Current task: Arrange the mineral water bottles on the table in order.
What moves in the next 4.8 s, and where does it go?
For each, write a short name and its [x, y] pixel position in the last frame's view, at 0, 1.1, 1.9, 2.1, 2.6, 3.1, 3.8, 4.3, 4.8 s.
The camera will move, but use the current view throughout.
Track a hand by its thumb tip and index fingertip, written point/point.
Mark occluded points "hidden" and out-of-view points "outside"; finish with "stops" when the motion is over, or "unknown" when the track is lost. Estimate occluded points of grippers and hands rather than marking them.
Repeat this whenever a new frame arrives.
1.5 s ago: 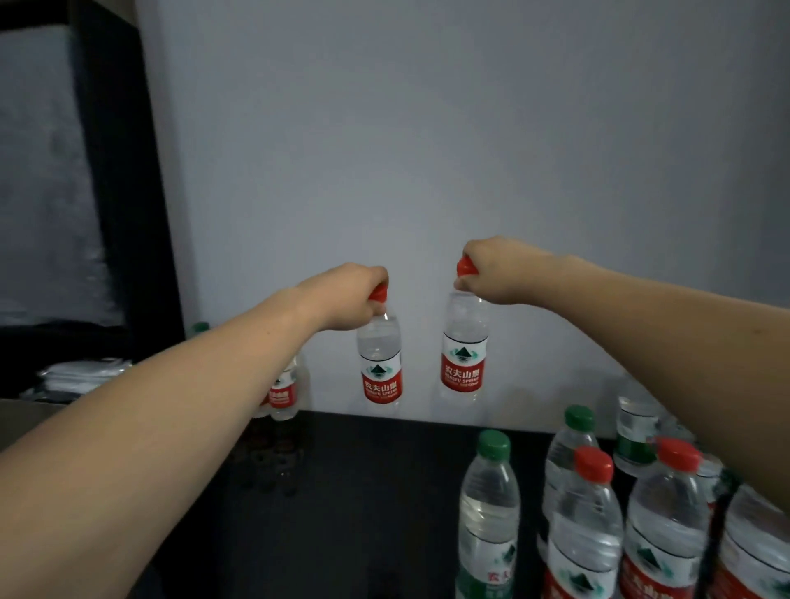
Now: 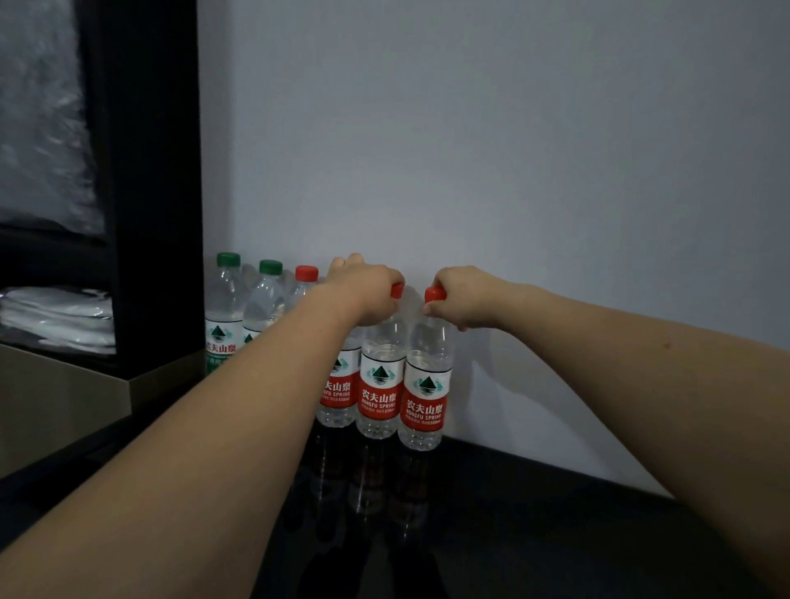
red-capped water bottle: [381, 371] [407, 343] stops
red-capped water bottle: [427, 373] [488, 382] stops
red-capped water bottle: hidden hidden hidden hidden hidden hidden [500, 401] [487, 389] [486, 388]
red-capped water bottle: hidden hidden hidden hidden hidden hidden [578, 407] [545, 396] [537, 396]
left hand: [393, 294]/[400, 285] outside unknown

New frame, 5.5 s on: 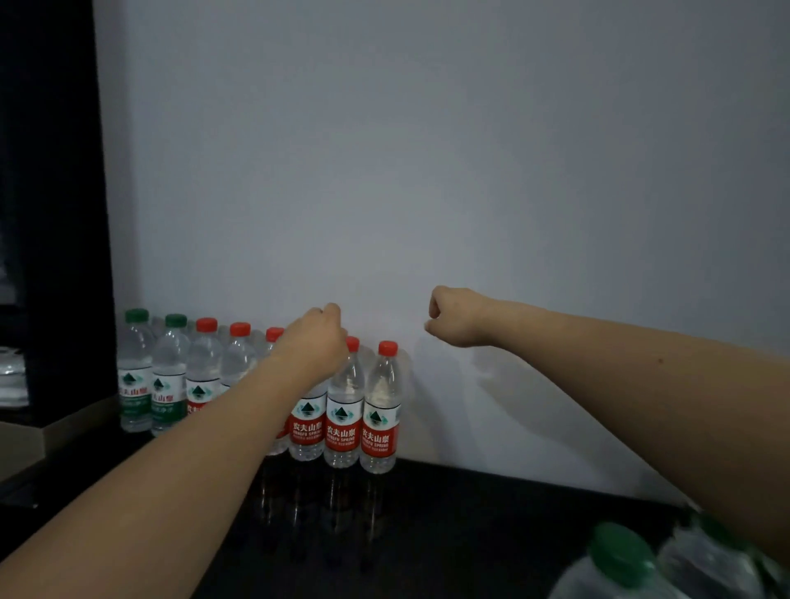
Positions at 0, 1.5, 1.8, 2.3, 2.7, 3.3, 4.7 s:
green-capped water bottle: [614, 572] outside outside [423, 442] [417, 418] [417, 415] [516, 463]
green-capped water bottle: [712, 562] outside outside [518, 457] [465, 422] [458, 419] [496, 453]
left hand: [340, 330]/[333, 322] [648, 563]/[604, 553] [621, 541]/[574, 546] [458, 375]/[433, 375] [439, 360]/[421, 359] [437, 354]/[420, 359] outside/[737, 371]
right hand: [429, 321]/[436, 311] [674, 543]/[685, 506] [669, 542]/[685, 519] [513, 390]/[531, 388] [461, 373]/[473, 368] [449, 366]/[461, 359] outside

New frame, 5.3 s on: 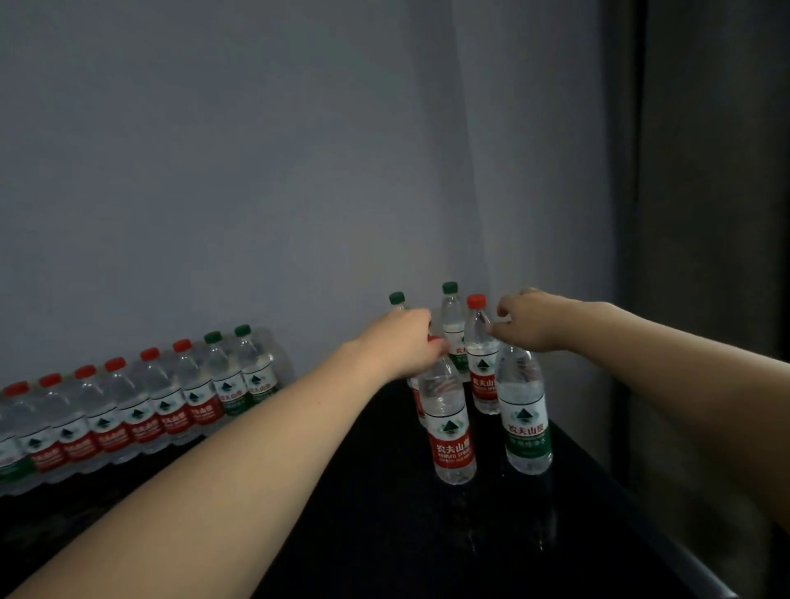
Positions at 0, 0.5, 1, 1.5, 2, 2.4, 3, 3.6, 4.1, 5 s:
red-capped water bottle: [446, 414] [443, 412] [287, 413] [261, 356] [280, 367] stops
green-capped water bottle: [523, 405] [508, 404] [378, 420] [309, 358] stops
red-capped water bottle: [417, 398] [417, 398] [417, 398] [417, 398] [417, 398] [417, 398] [417, 398] [417, 398] [417, 398] [428, 374]
left hand: [450, 340]/[431, 338] [442, 356]/[431, 356] [289, 343]/[271, 343] [257, 315]/[245, 313] [276, 331]/[267, 328] [279, 325]/[272, 323] [282, 324]/[277, 319] [250, 317]/[238, 304] [246, 298]/[235, 273] [434, 319]/[414, 310]
right hand: [486, 326]/[499, 314] [464, 358]/[485, 349] [341, 358]/[370, 349] [292, 321]/[314, 318] [292, 327]/[309, 322] [288, 322]/[307, 316] [291, 319]/[306, 314] [291, 314]/[302, 289] [338, 302]/[341, 283] [464, 305]/[483, 305]

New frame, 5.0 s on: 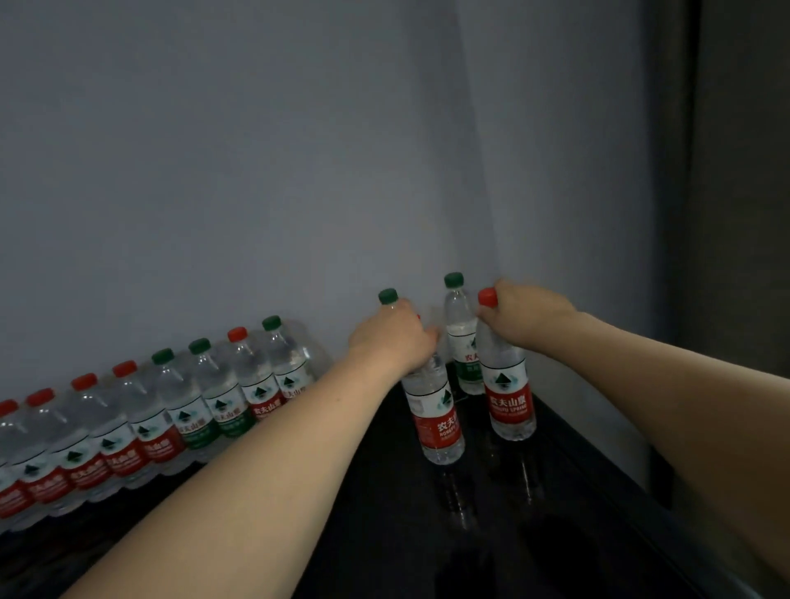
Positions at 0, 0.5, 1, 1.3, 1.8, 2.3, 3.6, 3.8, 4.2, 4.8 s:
red-capped water bottle: [431, 398] [410, 417] [253, 389] [262, 340] [315, 366] [320, 362] [326, 369] stops
red-capped water bottle: [504, 367] [492, 394] [362, 430] [332, 352] [344, 346] [342, 350] stops
green-capped water bottle: [389, 301] [389, 301] [389, 301] [389, 301] [389, 301] [389, 301] [360, 339] [372, 342] [377, 340] [380, 340]
left hand: [435, 324]/[408, 312] [404, 364]/[392, 352] [255, 325]/[242, 313] [265, 295]/[257, 281] [316, 323]/[307, 316] [309, 313]/[310, 302] [380, 288]/[373, 272] [379, 285]/[384, 292] [371, 292]/[387, 277] [386, 293]/[378, 296]
right hand: [473, 303]/[498, 302] [471, 350]/[482, 337] [343, 352]/[364, 324] [327, 309]/[340, 290] [339, 317]/[351, 301] [337, 313]/[349, 309] [439, 282]/[450, 273] [454, 287]/[454, 273] [451, 288]/[452, 273] [440, 279]/[452, 274]

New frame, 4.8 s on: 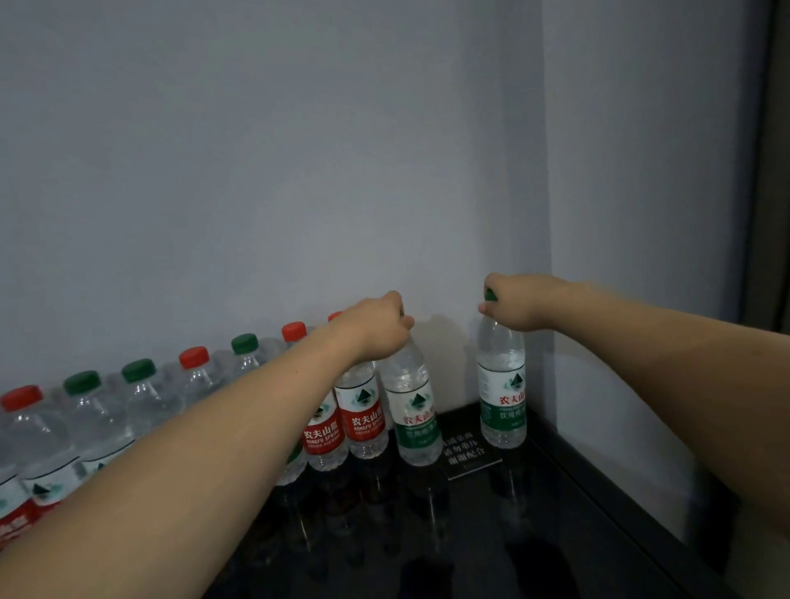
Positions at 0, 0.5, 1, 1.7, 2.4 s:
green-capped water bottle: [410, 389] [398, 377] stops
green-capped water bottle: [501, 371] [439, 355] [435, 362] stops
left hand: [408, 315]/[395, 317] [401, 306]/[388, 307] [395, 306]/[379, 307] [393, 306]/[380, 309] [388, 314]/[368, 290]
right hand: [480, 301]/[493, 296] [424, 300]/[438, 296] [414, 302]/[425, 298] [410, 305]/[429, 292] [417, 295]/[433, 273]

